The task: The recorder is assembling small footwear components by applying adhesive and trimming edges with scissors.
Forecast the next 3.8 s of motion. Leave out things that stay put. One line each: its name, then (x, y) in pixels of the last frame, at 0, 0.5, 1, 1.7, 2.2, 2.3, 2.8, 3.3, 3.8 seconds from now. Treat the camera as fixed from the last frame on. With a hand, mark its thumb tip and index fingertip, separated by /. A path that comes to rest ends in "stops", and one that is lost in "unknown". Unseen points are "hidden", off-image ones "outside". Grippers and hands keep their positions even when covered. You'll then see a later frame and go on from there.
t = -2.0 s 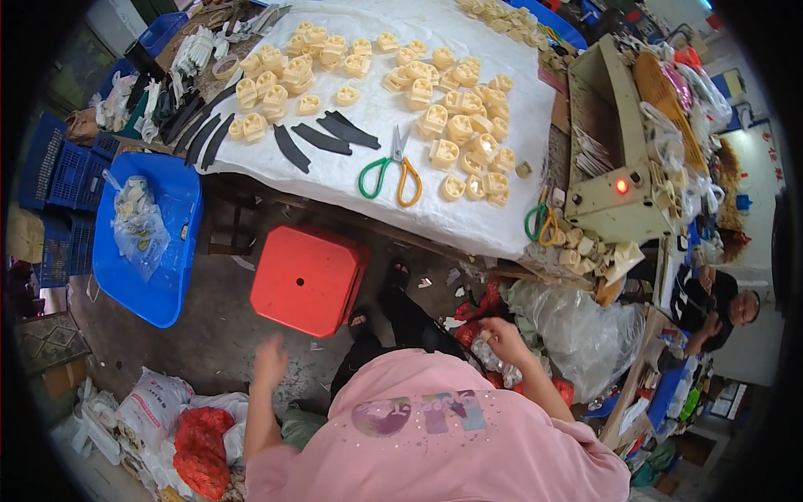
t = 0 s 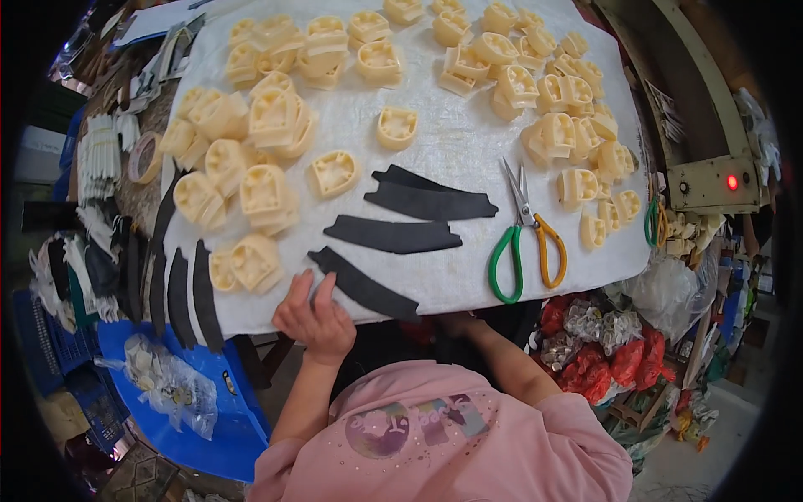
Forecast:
black curved strip: (363, 287) (363, 287) (363, 287) (363, 287) (350, 278) (357, 271) (378, 278) (366, 277) (380, 294)
red plastic stool: (419, 331) (407, 334) (402, 336) (389, 339) stops
left hand: (329, 307)/(325, 282) (331, 300)/(331, 283) (323, 326)/(321, 312) (332, 292)/(320, 271) (333, 291)/(320, 272) (330, 295)/(317, 274) (336, 303)/(338, 287) (346, 301)/(344, 294) (351, 305)/(339, 294)
right hand: (438, 326)/(426, 311) (439, 315)/(427, 304) (488, 321)/(475, 310) (468, 333)/(462, 319) (383, 296)/(380, 286) (398, 286)/(390, 278) (425, 275)/(410, 266) (426, 271)/(409, 263) (440, 281)/(425, 275)

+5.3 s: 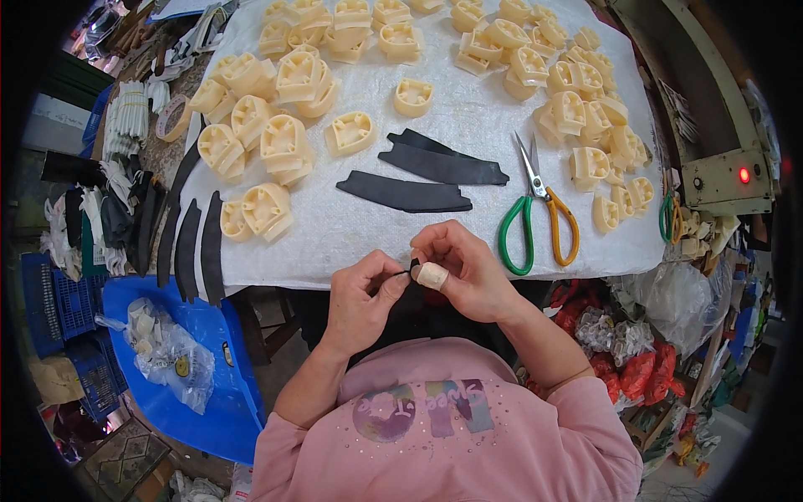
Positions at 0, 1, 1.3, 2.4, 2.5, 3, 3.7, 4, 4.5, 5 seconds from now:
black curved strip: (412, 269) (411, 279) (411, 276) (418, 282) (419, 289) (423, 296) (426, 303) (431, 319) (402, 300) (415, 259)
left hand: (408, 275)/(398, 280) (405, 284)/(393, 292) (405, 280)/(391, 289) (413, 288)/(400, 296) (412, 293)/(399, 300) (416, 293)/(402, 300) (419, 296)/(406, 307) (420, 301)/(411, 312) (390, 279)/(386, 290) (388, 267)/(386, 253)
right hand: (417, 270)/(415, 246) (416, 285)/(413, 258) (416, 286)/(416, 253) (427, 288)/(429, 284) (429, 294)/(432, 288) (438, 296)/(435, 289) (440, 302)/(438, 289) (451, 307)/(446, 294) (472, 282)/(474, 271) (437, 290)/(437, 275)

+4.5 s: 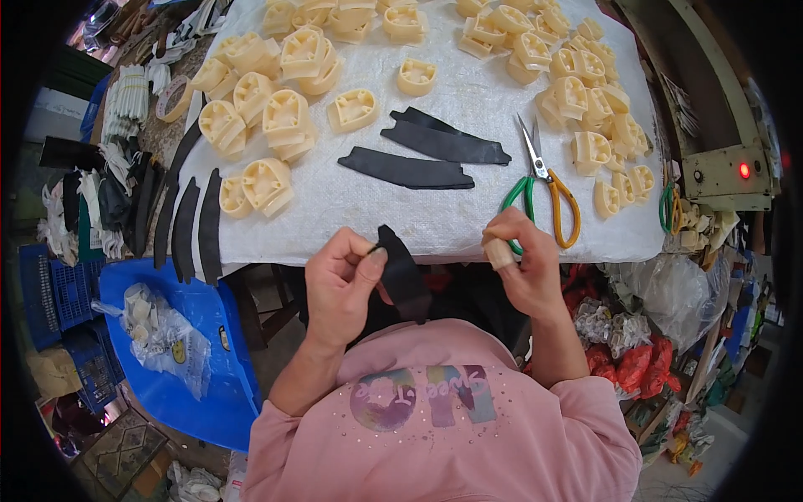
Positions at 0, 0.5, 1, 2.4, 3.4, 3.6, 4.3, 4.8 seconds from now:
black curved strip: (403, 275) (417, 234) (395, 241) (368, 226) (356, 210) (353, 215) (358, 223) (358, 214)
cream plastic heel block: (417, 77) (417, 77) (417, 77) (417, 77) (414, 79) (462, 72) (476, 91) (497, 106)
left hand: (391, 253)/(386, 265) (389, 240)/(388, 228) (378, 232)/(407, 213) (363, 222)/(392, 210) (338, 213)/(364, 187) (332, 217)/(363, 193) (336, 224)/(369, 200) (338, 215)/(368, 190)
right hand: (474, 258)/(476, 247) (438, 266)/(439, 251) (448, 280)/(448, 262) (517, 338)/(508, 337) (420, 83)/(434, 69) (457, 75)/(454, 62) (485, 94)/(484, 78) (505, 129)/(517, 94)

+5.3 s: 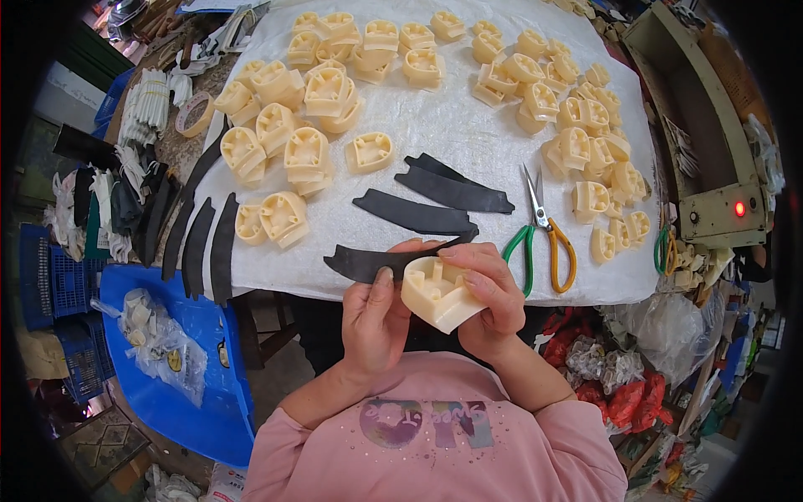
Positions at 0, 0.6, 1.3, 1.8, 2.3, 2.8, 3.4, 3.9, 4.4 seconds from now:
black curved strip: (391, 262) (387, 269) (405, 259) (423, 261) (407, 270) (432, 266) (408, 296) (411, 290) (412, 288)
cream plastic heel block: (439, 292) (435, 291) (420, 271) (423, 275) (420, 278) (429, 280) (424, 300) (422, 306) (429, 298)
left hand: (384, 269)/(417, 240) (386, 280)/(418, 250) (384, 271)/(400, 254) (396, 277)/(411, 259) (382, 273)/(406, 267) (405, 288)/(410, 267) (398, 292)/(429, 265) (417, 306)/(429, 271) (419, 310)/(411, 297)
right hand: (450, 283)/(462, 277) (445, 287)/(456, 273) (447, 289)/(437, 269) (451, 295)/(438, 276) (447, 295)/(441, 281) (446, 295)/(444, 286) (436, 313)/(431, 296) (435, 318)/(429, 304) (435, 314)/(435, 288)

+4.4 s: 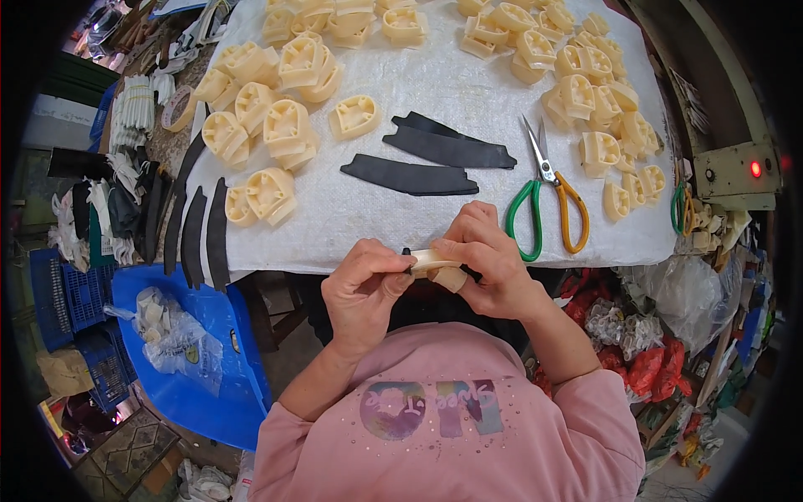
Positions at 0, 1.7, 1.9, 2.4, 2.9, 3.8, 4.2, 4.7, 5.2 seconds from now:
black curved strip: (406, 255) (435, 250) (427, 244) (442, 250) (451, 256) (455, 247) (427, 234) (412, 236) (430, 250)
cream plastic heel block: (427, 264) (425, 275) (427, 269) (434, 269) (428, 261) (436, 255) (451, 252) (424, 266) (429, 284)
left hand: (415, 278)/(407, 264) (416, 296)/(420, 295) (418, 291)/(426, 284) (422, 283)/(413, 280) (424, 269)/(419, 263) (428, 254)/(422, 250) (439, 303)/(431, 257) (416, 262)/(427, 214) (389, 255)/(428, 213)
right hand: (436, 281)/(431, 253) (479, 267)/(458, 249) (464, 273)/(443, 244) (464, 252)/(441, 219) (458, 238)/(437, 207) (494, 218)/(471, 192) (463, 276)/(455, 204) (432, 296)/(426, 227) (438, 246)/(418, 231)

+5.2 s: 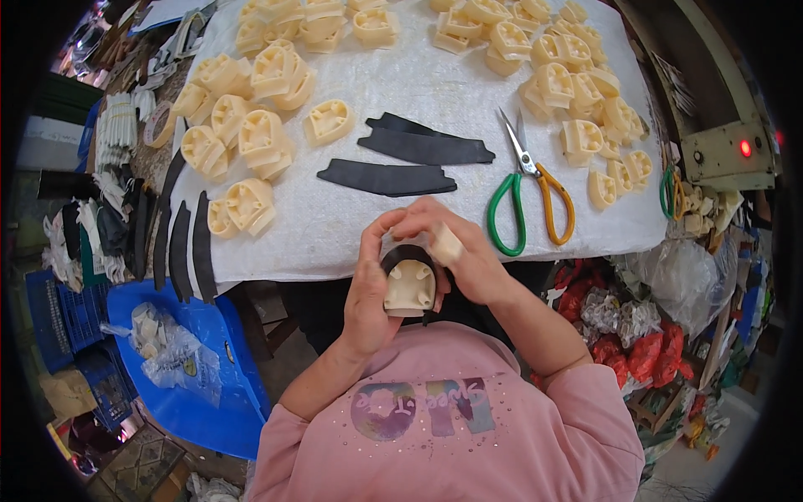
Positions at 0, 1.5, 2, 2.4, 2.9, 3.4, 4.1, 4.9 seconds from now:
black curved strip: (408, 252) (424, 233) (410, 286) (425, 279) (413, 206) (417, 188) (399, 224) (376, 254)
cream plastic heel block: (409, 286) (407, 241) (414, 263) (421, 257) (410, 239) (414, 225) (421, 251) (400, 253)
left hand: (364, 259)/(406, 214) (440, 280)/(393, 206) (419, 273)/(411, 225) (430, 264)/(408, 223) (420, 242)/(386, 207) (421, 264)/(386, 209) (396, 273)/(405, 253) (394, 268)/(380, 235)
right hand: (415, 248)/(395, 233) (420, 247)/(417, 211) (423, 234)/(424, 228) (434, 224)/(416, 214) (418, 239)/(421, 189) (430, 216)/(418, 180) (427, 219)/(396, 222) (434, 246)/(421, 234)

